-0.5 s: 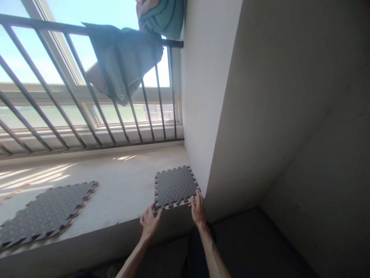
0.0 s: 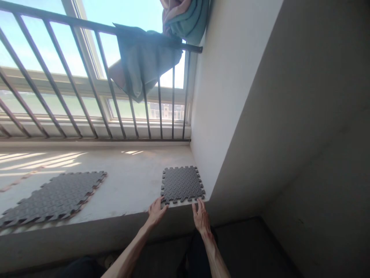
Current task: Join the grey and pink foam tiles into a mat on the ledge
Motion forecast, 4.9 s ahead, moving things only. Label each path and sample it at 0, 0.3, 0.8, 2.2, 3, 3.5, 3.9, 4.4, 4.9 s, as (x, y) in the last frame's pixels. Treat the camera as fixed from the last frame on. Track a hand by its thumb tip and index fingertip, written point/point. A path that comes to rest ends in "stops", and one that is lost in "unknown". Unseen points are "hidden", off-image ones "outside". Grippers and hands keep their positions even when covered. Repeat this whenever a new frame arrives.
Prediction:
grey foam tile: (57, 196) (57, 196) (57, 196) (137, 192) (140, 188) stops
left hand: (166, 206)/(164, 198) (166, 207)/(165, 199) (104, 202)/(100, 198) (103, 217)/(101, 213) (114, 207)/(108, 203) (140, 204)/(141, 192) (142, 207)/(144, 194) stops
right hand: (195, 203)/(196, 198) (194, 203)/(196, 199) (197, 210)/(199, 206) (154, 196)/(160, 190) (163, 195)/(166, 191) (162, 205)/(159, 195) (162, 202)/(160, 193) (159, 204)/(158, 195) (154, 185)/(158, 175)

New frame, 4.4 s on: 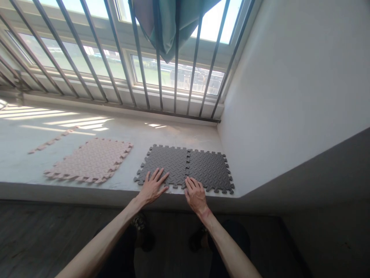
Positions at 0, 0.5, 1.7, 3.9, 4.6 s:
pink foam tile: (91, 160) (91, 160) (89, 160) (206, 142) (205, 140)
left hand: (167, 186)/(169, 173) (167, 187)/(169, 173) (108, 178)/(100, 174) (193, 154)/(188, 147) (193, 151)/(192, 148)
right hand: (186, 189)/(184, 179) (180, 166)/(184, 157) (189, 204)/(181, 199) (219, 156)/(223, 151) (217, 156)/(219, 152)

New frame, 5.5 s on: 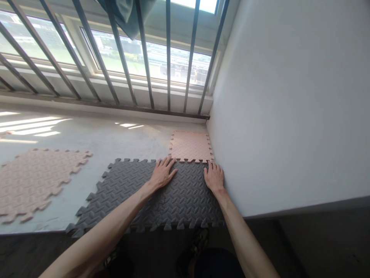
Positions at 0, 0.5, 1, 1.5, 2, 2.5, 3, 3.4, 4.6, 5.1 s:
pink foam tile: (35, 180) (35, 180) (35, 180) (35, 180) (35, 180) (35, 180) (35, 180) (35, 180) (46, 180) (94, 166)
left hand: (177, 170)/(177, 159) (184, 171)/(184, 159) (181, 167)/(182, 159) (178, 166)/(180, 160) (185, 175)/(182, 161) (168, 199)/(169, 179) (142, 231)/(148, 208) (147, 221)/(153, 203) outside unknown
right hand: (206, 169)/(208, 161) (199, 168)/(199, 161) (198, 162)/(197, 161) (195, 162)/(197, 161) (195, 169)/(203, 160) (197, 170)/(206, 161) (194, 185)/(197, 174) (190, 217)/(193, 196) (121, 258)/(107, 263) (84, 228)/(75, 227)

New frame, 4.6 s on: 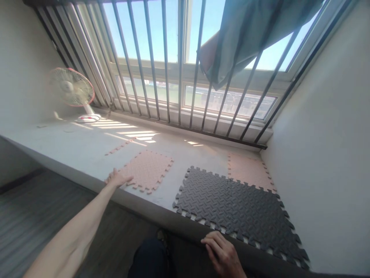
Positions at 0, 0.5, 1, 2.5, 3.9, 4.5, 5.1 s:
pink foam tile: (145, 170) (172, 168) (203, 166) (211, 160) stops
right hand: (209, 247)/(202, 244) (191, 210)/(186, 207) unknown

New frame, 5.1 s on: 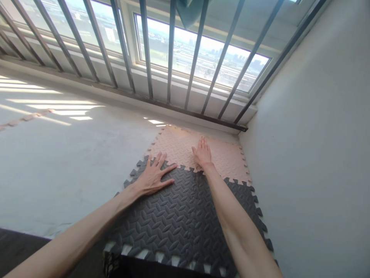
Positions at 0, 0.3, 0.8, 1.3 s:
right hand: (194, 147)/(201, 140) (192, 145)/(201, 138) (191, 159)/(198, 150) (187, 214)/(196, 194)

